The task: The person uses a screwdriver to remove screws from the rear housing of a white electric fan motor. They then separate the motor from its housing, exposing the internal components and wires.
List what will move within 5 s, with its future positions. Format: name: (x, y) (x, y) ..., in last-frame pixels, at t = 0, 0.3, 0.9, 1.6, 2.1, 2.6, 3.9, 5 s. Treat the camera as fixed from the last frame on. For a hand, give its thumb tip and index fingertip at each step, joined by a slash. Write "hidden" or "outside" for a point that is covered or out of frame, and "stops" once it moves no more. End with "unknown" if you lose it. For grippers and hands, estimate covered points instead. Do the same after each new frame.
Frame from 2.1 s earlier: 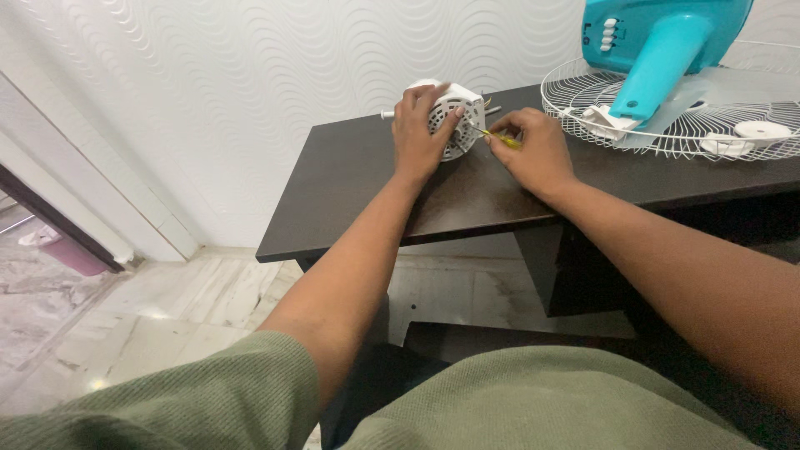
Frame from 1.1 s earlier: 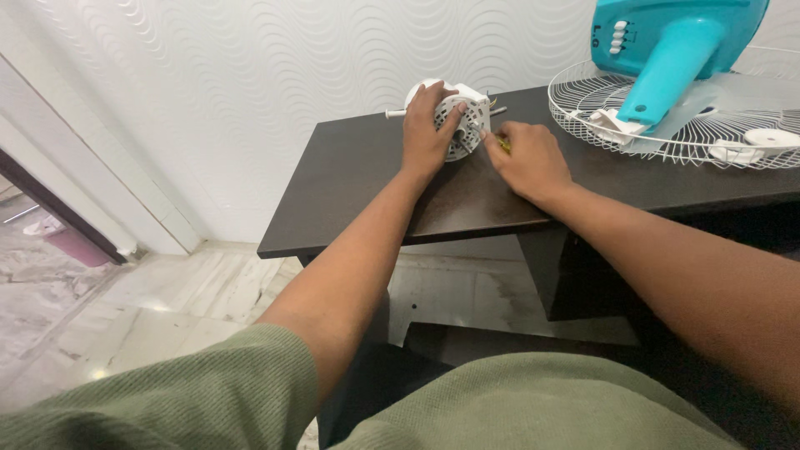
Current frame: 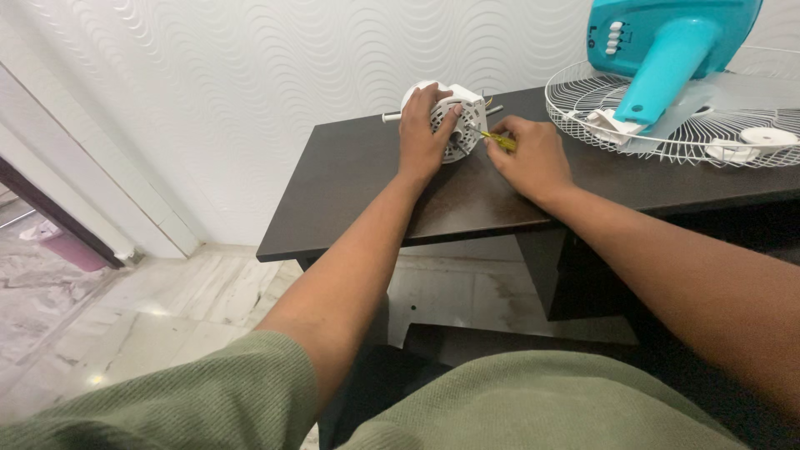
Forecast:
left hand: (457, 108)/(439, 86) (457, 107)/(439, 85) (458, 108)/(440, 86) (458, 106)/(439, 85) (458, 107)/(440, 86) (458, 108)/(439, 85) (465, 102)/(461, 94) (460, 105)/(456, 89)
right hand: (489, 140)/(495, 133) (488, 140)/(493, 130) (485, 137)/(495, 131) (483, 139)/(490, 130) (491, 144)/(487, 132) (491, 145)/(487, 135) (511, 138)/(501, 129) (492, 145)/(488, 137)

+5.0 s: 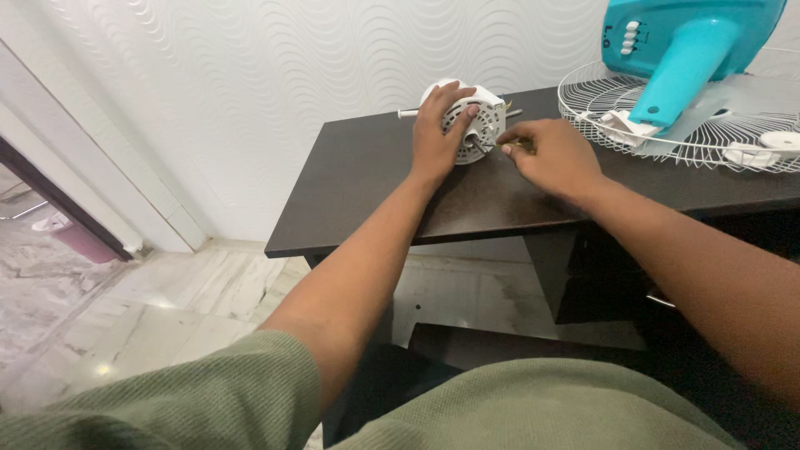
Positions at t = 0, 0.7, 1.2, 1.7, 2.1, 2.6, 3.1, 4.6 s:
white fan motor: (464, 115) (477, 112) (480, 113) (481, 112) (479, 112) (477, 112) (475, 112) (469, 115)
yellow-handled screwdriver: (512, 144) (519, 147) (524, 149) (526, 141) (536, 130) (537, 142) (526, 147) (522, 142)
white perforated motor cover: (472, 131) (487, 128) (490, 130) (491, 129) (489, 129) (487, 128) stops
left hand: (474, 108)/(469, 92) (445, 101)/(440, 128) (488, 120)/(469, 88) (488, 130)/(478, 86) (483, 140)/(491, 130) (475, 149)/(488, 128) (481, 149)/(487, 128) (484, 152)/(488, 132)
right hand: (505, 150)/(501, 142) (522, 156)/(537, 156) (514, 157)/(515, 138) (512, 158)/(523, 143) (541, 140)/(546, 130) (524, 141)/(524, 133) (517, 150)/(515, 139) (521, 150)/(515, 139)

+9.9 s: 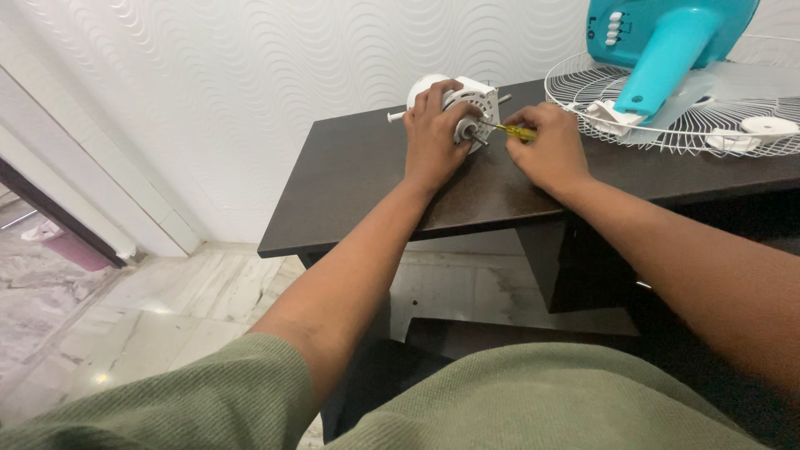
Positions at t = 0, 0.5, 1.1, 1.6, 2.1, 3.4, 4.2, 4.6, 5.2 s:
yellow-handled screwdriver: (512, 130) (512, 130) (512, 129) (513, 129) (507, 134) (494, 126) (567, 80) (531, 99) (534, 121)
left hand: (470, 141)/(477, 119) (471, 143)/(476, 120) (473, 143)/(476, 123) (470, 142)/(477, 121) (470, 140)/(464, 85) stops
right hand: (511, 139)/(510, 125) (508, 136)/(509, 122) (502, 132)/(506, 123) (503, 133)/(509, 126) (504, 142)/(503, 129) (491, 131)/(494, 123) (552, 97)/(557, 75) (537, 121)/(537, 104) (553, 136)/(542, 127)

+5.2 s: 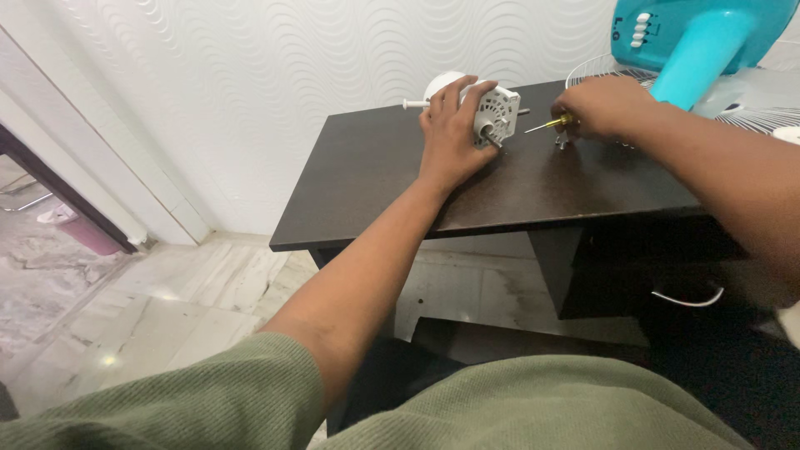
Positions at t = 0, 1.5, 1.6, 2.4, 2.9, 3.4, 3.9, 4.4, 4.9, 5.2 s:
white fan motor: (472, 104) (478, 107) (479, 107) (486, 153) (488, 152) (495, 141) (497, 126) (494, 107) stops
yellow-handled screwdriver: (556, 122) (528, 115) (527, 114) (486, 142) (492, 146) (522, 133) (519, 145) (533, 117) (533, 123) (512, 150)
white perforated motor cover: (491, 119) (487, 127) (487, 126) (488, 166) (490, 165) (500, 155) (503, 142) (509, 126) (504, 125) (496, 125)
left hand: (494, 149)/(492, 85) (479, 117)/(448, 120) (477, 112)/(449, 113) (487, 129)/(500, 119) (492, 134)/(487, 107) (498, 121)/(499, 108) (496, 109)/(493, 91) (488, 136)/(465, 133) (480, 137)/(459, 135) (472, 132)/(453, 130)
right hand: (575, 139)/(565, 130) (507, 128)/(527, 116) (506, 128)/(527, 116) (486, 161)/(488, 125) (498, 156)/(488, 134) (502, 144)/(509, 122) (494, 171)/(512, 105) (501, 157)/(527, 88) (508, 149)/(533, 96) (505, 156)/(506, 138)

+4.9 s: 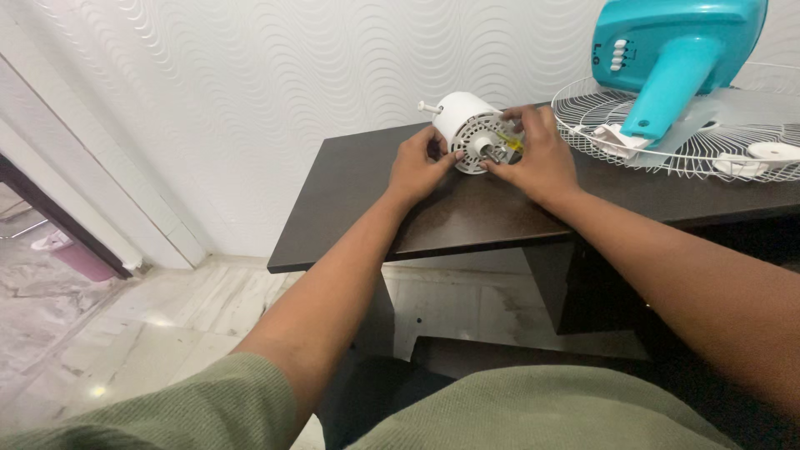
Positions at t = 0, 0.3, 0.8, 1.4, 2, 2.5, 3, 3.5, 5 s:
yellow-handled screwdriver: (509, 141) (489, 168) (491, 158) (508, 135) (506, 139) (502, 144) (496, 155) (496, 153) (504, 147)
left hand: (460, 156)/(440, 154) (452, 151)/(434, 149) (454, 154)/(436, 149) (452, 157)/(432, 156) (458, 162)/(431, 168) (460, 160)/(430, 168) (461, 166)/(431, 170) (462, 170)/(435, 169) (440, 142)/(446, 156)
right hand: (486, 167)/(507, 116) (483, 173)/(483, 156) (479, 162)/(483, 152) (480, 162)/(512, 104) (478, 167)/(510, 126) (475, 170)/(514, 131) (476, 170)/(506, 144) (473, 167)/(498, 147) (486, 171)/(484, 141)

